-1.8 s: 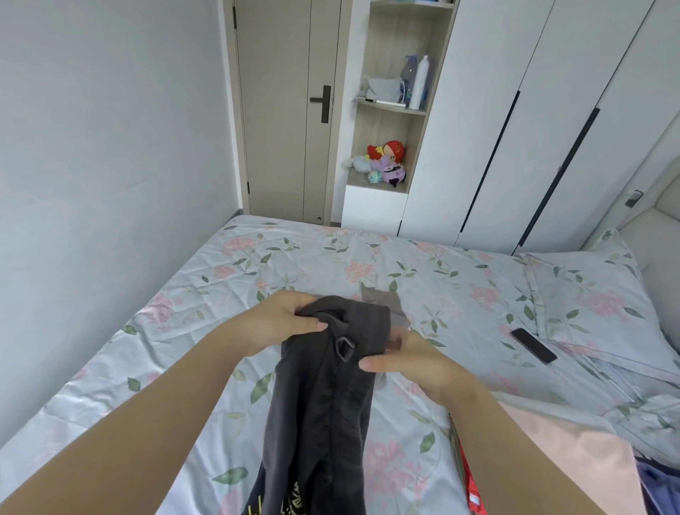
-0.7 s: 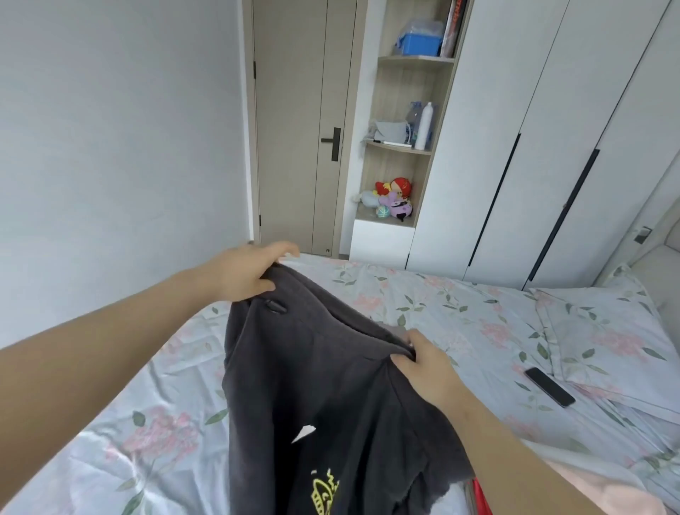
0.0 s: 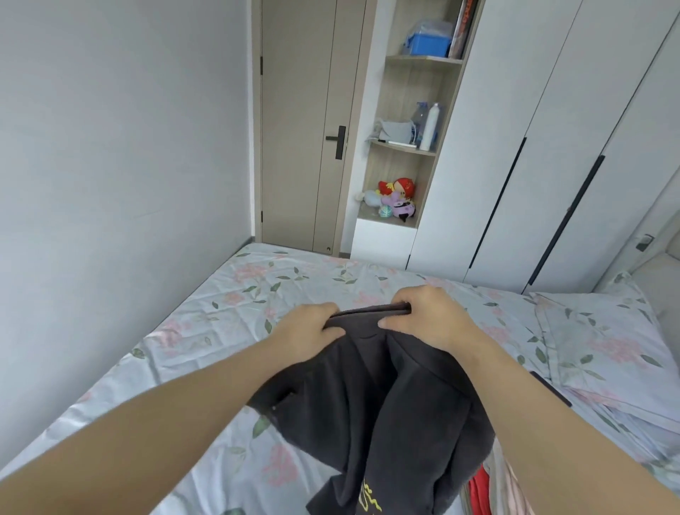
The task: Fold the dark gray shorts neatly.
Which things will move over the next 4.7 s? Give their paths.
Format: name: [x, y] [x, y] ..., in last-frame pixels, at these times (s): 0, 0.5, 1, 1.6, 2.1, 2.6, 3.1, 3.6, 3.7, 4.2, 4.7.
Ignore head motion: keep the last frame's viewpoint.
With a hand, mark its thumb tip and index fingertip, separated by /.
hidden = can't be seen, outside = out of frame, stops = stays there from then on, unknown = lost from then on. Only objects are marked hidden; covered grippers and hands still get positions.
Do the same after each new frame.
dark gray shorts: [377, 409] [337, 385] [334, 395] [333, 410] [319, 409] [285, 413] [294, 406] [334, 384] [344, 380] [302, 394] [278, 312]
left hand: [343, 325]/[338, 319] [315, 299]/[300, 301] [351, 285]/[341, 305] [354, 363]/[360, 306] [310, 331]/[341, 302] [285, 313]/[304, 281] [266, 307]/[276, 282] [279, 269]/[276, 228] [289, 300]/[283, 232] [259, 280]/[256, 262] [215, 291]/[216, 264]
right hand: [378, 317]/[389, 319] [401, 303]/[419, 310] [381, 319]/[375, 321] [385, 323]/[373, 322] [382, 319]/[379, 300] [345, 395]/[357, 377] [353, 350]/[372, 335] [384, 283]/[402, 261] [385, 279]/[403, 239] [357, 293]/[359, 280] [334, 307]/[341, 289]

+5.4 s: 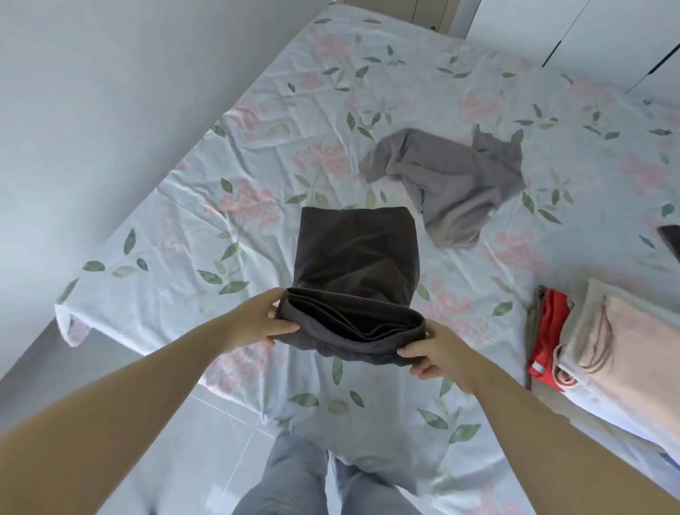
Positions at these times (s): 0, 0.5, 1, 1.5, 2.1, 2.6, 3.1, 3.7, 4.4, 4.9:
dark gray shorts: [354, 287] [353, 252] [355, 258] [357, 310] [355, 291] [354, 299] [352, 320] outside outside outside
left hand: [297, 325]/[301, 299] [317, 218]/[298, 191] [309, 306]/[329, 277] [310, 321]/[318, 320] [338, 288]/[336, 272] [316, 288]/[299, 267] [323, 290]/[314, 292] [620, 488]/[580, 459] outside outside
right hand: [400, 355]/[395, 335] [399, 233]/[418, 208] [385, 307]/[372, 280] [396, 332]/[394, 332] [357, 290]/[360, 274] [377, 295]/[399, 282] [402, 324]/[414, 322] outside outside outside

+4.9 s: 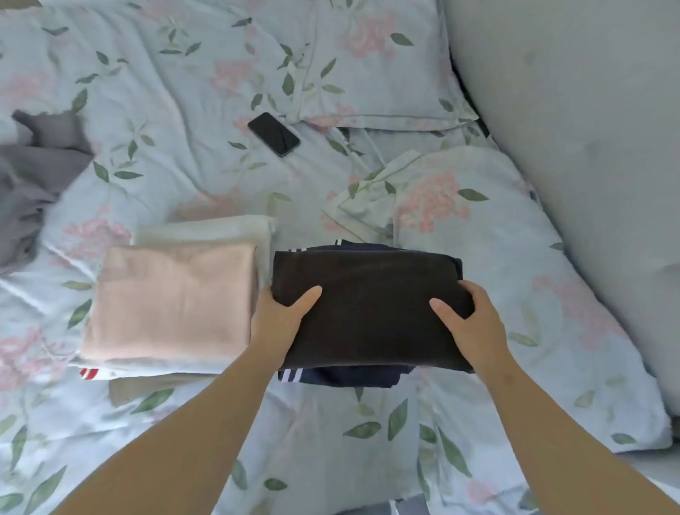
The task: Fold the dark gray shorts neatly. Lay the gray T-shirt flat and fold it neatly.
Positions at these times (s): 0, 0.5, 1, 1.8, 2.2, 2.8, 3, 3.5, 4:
dark gray shorts: [372, 310] [357, 311] [349, 296] stops
gray printed T-shirt: [32, 186] [32, 186] [32, 186] [32, 186] [32, 186] [32, 186] [32, 186] outside outside
left hand: [317, 283]/[287, 280] [322, 298]/[310, 284] [320, 298]/[312, 284] outside outside outside outside outside outside
right hand: [433, 295]/[453, 277] [353, 309]/[364, 287] [352, 309]/[363, 283] outside outside outside outside outside outside

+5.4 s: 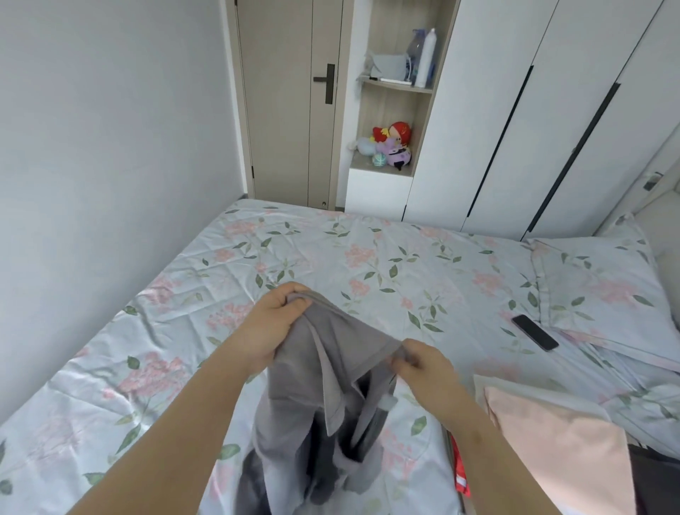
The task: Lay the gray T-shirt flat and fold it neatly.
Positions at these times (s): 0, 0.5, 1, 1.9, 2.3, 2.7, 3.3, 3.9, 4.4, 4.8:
gray printed T-shirt: [319, 404] [332, 375] [339, 426] [349, 437] [329, 422] [331, 428] [231, 352] [226, 366] [288, 390] [308, 390]
left hand: [309, 297]/[319, 301] [284, 281]/[281, 289] [309, 298]/[320, 306] [356, 356]/[353, 360] [337, 273]/[340, 286] [266, 297]/[258, 311] outside outside [235, 252]/[237, 261] [286, 300]/[279, 282]
right hand: [386, 356]/[395, 370] [377, 307]/[380, 314] [389, 360]/[397, 366] [394, 347]/[397, 354] [432, 402]/[443, 406] [446, 360]/[438, 372] [335, 233]/[342, 224] [384, 152]/[362, 65] [382, 303]/[377, 294] [355, 312]/[369, 297]

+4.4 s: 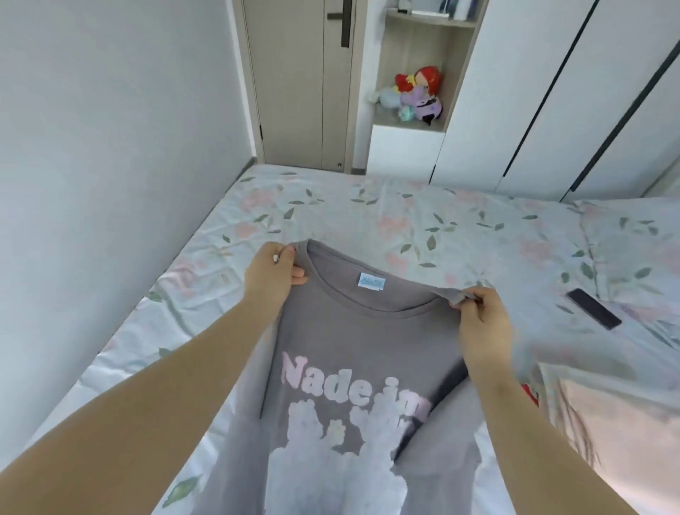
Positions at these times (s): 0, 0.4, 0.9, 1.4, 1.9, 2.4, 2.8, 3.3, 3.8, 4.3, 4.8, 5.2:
gray printed T-shirt: [351, 398] [359, 363] [358, 390] [343, 376] [346, 389] [345, 399] [349, 389] [351, 387] [355, 388] [355, 389] [347, 398] [355, 393]
left hand: [286, 245]/[290, 257] [329, 286]/[318, 265] [303, 355]/[291, 339] [250, 293]/[250, 296] [320, 351]/[323, 335] [378, 381]/[370, 356] [411, 379]/[404, 355] [413, 383]/[402, 362] [412, 380]/[403, 356] [411, 380]/[411, 358] [377, 349]/[375, 340] [380, 335]/[378, 314]
right hand: [472, 303]/[462, 291] [407, 297]/[421, 280] [342, 377]/[339, 357] [347, 377]/[339, 356] [348, 371]/[344, 353] [432, 401]/[435, 402] [510, 353]/[523, 358] [489, 397]/[503, 396] [503, 378]/[504, 385] [485, 365]/[488, 356] [445, 361]/[458, 366] [451, 336]/[449, 335]

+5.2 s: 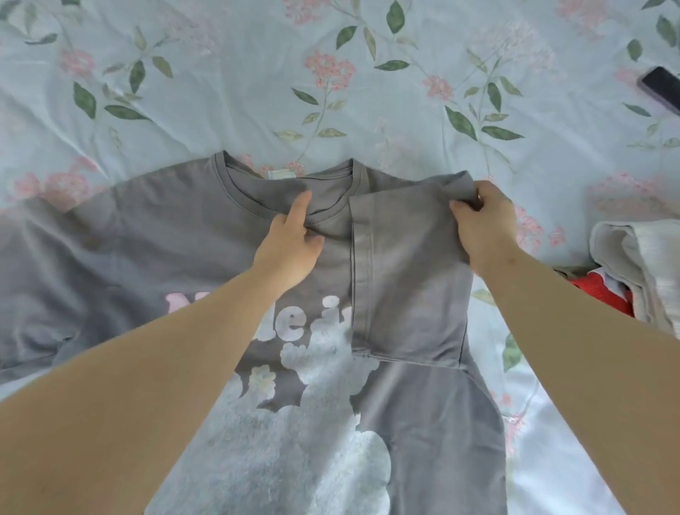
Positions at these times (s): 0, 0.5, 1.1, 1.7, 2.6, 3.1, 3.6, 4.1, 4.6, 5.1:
gray printed T-shirt: [282, 356] [265, 361] [245, 359] [220, 375] [273, 444] [274, 469] outside outside outside outside
left hand: [315, 232]/[304, 188] [168, 277]/[192, 257] [10, 313]/[3, 312] [138, 266]/[135, 215] [202, 505]/[177, 450] outside outside outside outside outside
right hand: [456, 206]/[452, 205] [255, 287]/[252, 250] [191, 304]/[195, 276] [238, 284]/[245, 238] outside outside outside outside outside outside

